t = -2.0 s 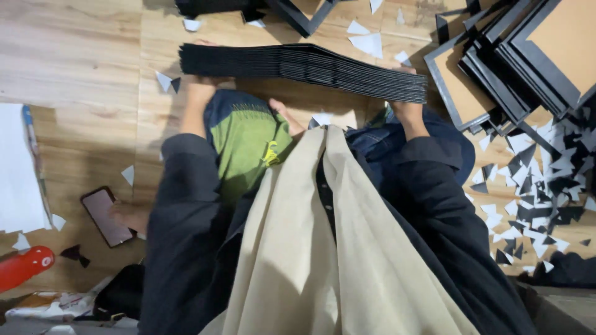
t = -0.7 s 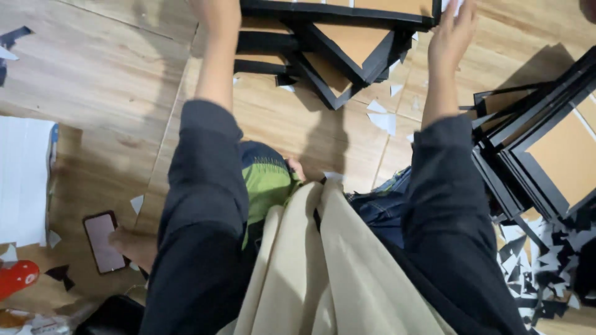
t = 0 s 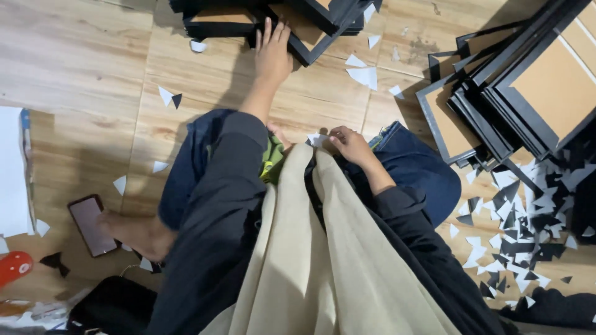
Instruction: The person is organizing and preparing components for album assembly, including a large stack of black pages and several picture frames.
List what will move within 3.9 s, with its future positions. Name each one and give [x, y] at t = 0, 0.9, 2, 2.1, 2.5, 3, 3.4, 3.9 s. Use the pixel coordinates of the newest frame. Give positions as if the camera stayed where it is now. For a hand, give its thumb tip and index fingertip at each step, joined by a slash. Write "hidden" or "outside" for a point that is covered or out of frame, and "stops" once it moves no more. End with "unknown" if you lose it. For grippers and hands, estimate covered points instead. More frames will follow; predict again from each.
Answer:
stack of black-edged brown album boards: [321, 7] hidden outside outside outside hidden hidden hidden
stack of black-edged brown album boards: [562, 74] [562, 74] [553, 115] [552, 112] [560, 121] [500, 162] [491, 150] [435, 160]
right hand: [331, 139]/[330, 134] [327, 143]/[328, 135] [553, 116]/[513, 130] [554, 111]/[518, 122] [548, 143]/[536, 144] [514, 250]/[514, 236] [472, 271]/[499, 238] [486, 226]/[483, 225]

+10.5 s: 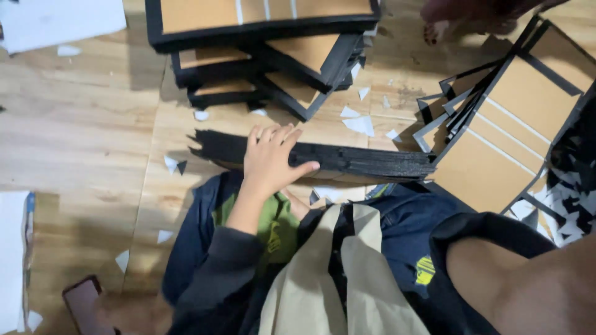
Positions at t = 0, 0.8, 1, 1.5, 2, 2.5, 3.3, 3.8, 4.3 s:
stack of black-edged brown album boards: [315, 157] [312, 156] [312, 155] [311, 159] [304, 157] [306, 153] [298, 151] stops
left hand: [318, 165]/[301, 131] [318, 163]/[300, 131] [315, 163]/[298, 131] [317, 166]/[298, 132] [328, 154]/[317, 127] [338, 150]/[326, 120] [341, 152]/[326, 119] [338, 150]/[326, 120] [335, 151]/[324, 124]

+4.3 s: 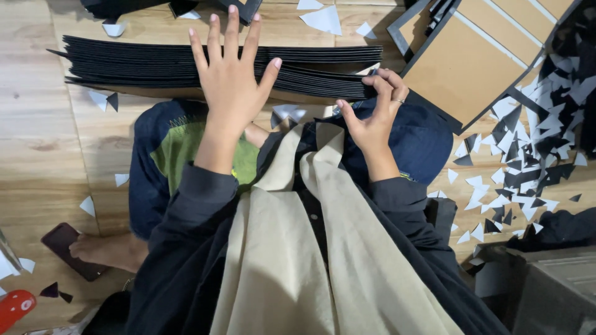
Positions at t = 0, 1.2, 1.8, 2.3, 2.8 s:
left hand: [279, 56]/[257, 16] [290, 67]/[258, 22] [289, 69]/[256, 26] stops
right hand: [340, 98]/[364, 82] [335, 103]/[365, 89] [365, 107]/[364, 89] [353, 96]/[341, 76] [357, 73]/[349, 74]

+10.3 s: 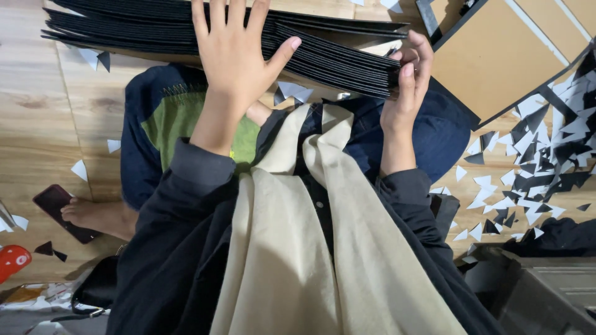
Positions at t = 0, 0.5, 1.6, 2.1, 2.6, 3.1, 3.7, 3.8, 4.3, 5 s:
stack of black-edged brown album boards: [231, 37] [223, 33] [226, 50] [229, 42] [225, 39] [224, 36] [235, 52] [238, 54] [254, 50] [255, 30]
single black-edged brown board with white stripes: [531, 37] outside [352, 34] [250, 32] hidden hidden hidden hidden hidden hidden
left hand: [299, 34]/outside [303, 52]/outside [299, 84]/outside [302, 83]/outside [296, 80]/outside [291, 79]/outside outside [10, 27]/outside [54, 51]/[76, 18] [84, 33]/outside
right hand: [409, 67]/[412, 37] [527, 70]/[565, 77] [543, 57]/[514, 58] [395, 26]/[375, 27] [422, 94]/[463, 32] [346, 99]/[407, 19] [347, 99]/[377, 41] [351, 96]/[382, 40] [365, 78]/[395, 23] [349, 68]/[364, 40]

